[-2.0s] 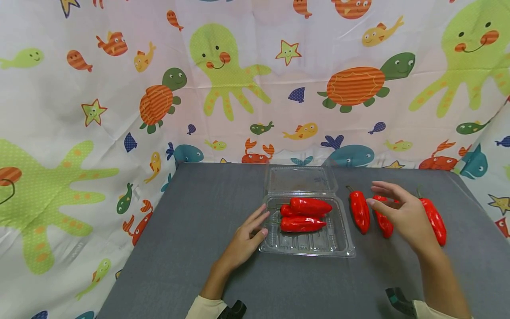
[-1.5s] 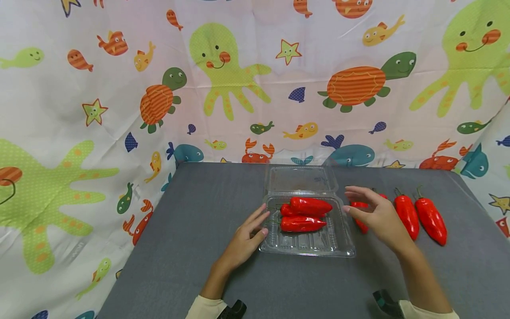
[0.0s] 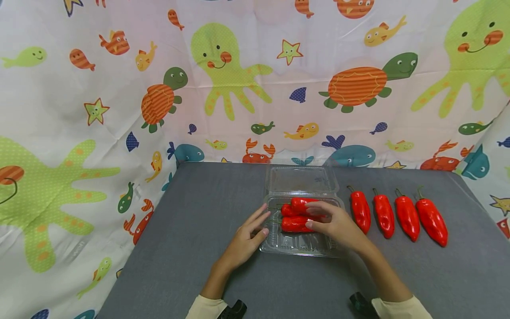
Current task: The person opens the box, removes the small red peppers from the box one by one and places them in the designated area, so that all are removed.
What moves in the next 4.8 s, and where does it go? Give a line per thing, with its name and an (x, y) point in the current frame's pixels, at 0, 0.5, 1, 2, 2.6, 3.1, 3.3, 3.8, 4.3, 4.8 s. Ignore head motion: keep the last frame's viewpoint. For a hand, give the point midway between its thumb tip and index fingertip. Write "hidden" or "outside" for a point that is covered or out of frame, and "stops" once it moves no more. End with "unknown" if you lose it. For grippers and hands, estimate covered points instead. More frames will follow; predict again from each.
small red pepper: (301, 224) (301, 227) (299, 230) (299, 232) (305, 226) (318, 221) (324, 221) (342, 224) (356, 228) (365, 236)
right hand: (308, 215) (304, 218) (301, 223) (301, 227) (306, 220) (319, 213) (326, 212) (343, 212) (358, 216) (368, 224)

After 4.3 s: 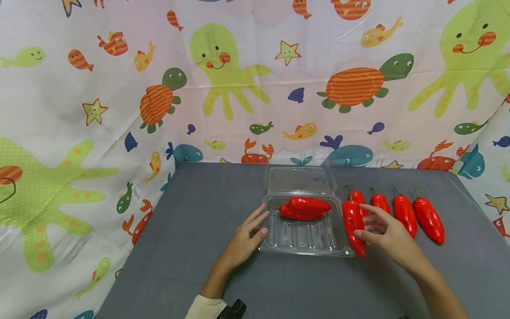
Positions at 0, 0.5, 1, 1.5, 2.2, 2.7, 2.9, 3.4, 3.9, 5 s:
small red pepper: (354, 227) (363, 237) (370, 248) (371, 257) (372, 263) (372, 266) (373, 267) (370, 258) stops
right hand: (356, 216) (366, 223) (373, 233) (374, 242) (374, 248) (373, 249) (373, 249) (377, 246) (375, 231) (345, 211)

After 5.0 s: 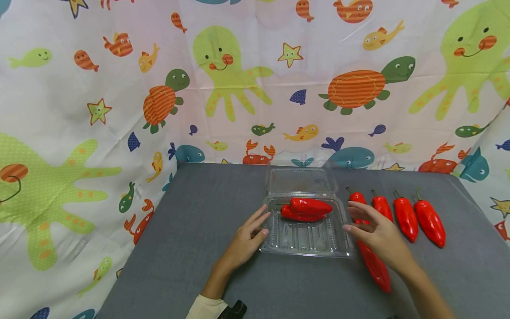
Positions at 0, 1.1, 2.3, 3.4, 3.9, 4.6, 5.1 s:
right hand: (346, 212) (316, 205) (308, 208) (304, 210) (302, 215) (303, 214) (308, 209)

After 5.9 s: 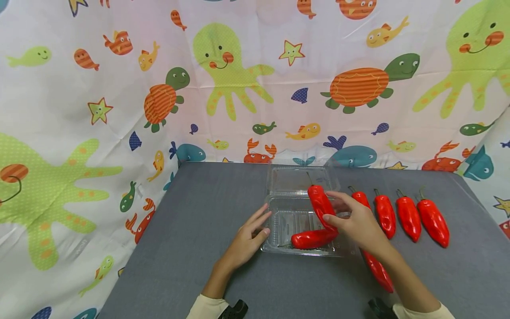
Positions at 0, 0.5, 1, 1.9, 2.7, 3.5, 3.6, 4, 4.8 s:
small red pepper: (323, 207) (343, 211) (363, 220) (394, 238) (404, 257) (407, 266) (406, 266) (404, 266) (403, 261)
right hand: (326, 204) (344, 207) (362, 215) (392, 230) (400, 249) (405, 263) (405, 263) (407, 262) (405, 231)

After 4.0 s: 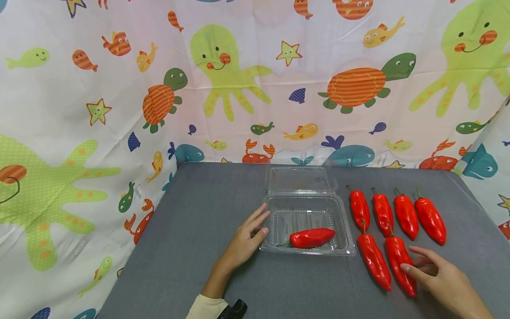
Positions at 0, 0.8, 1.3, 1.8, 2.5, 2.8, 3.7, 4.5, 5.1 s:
right hand: (405, 260) (402, 230) (379, 223) (356, 218) (330, 219) (323, 220) (310, 222) (306, 227) (304, 231)

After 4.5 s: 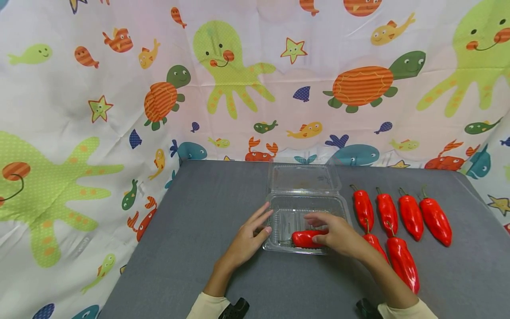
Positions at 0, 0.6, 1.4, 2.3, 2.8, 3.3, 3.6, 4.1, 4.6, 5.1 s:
small red pepper: (312, 238) (309, 238) (310, 237) (320, 222) (339, 221) (359, 226) (374, 230) (396, 238) (415, 250) (427, 259)
right hand: (309, 227) (307, 230) (308, 227) (319, 211) (338, 209) (360, 214) (374, 218) (395, 225) (418, 233) (429, 244)

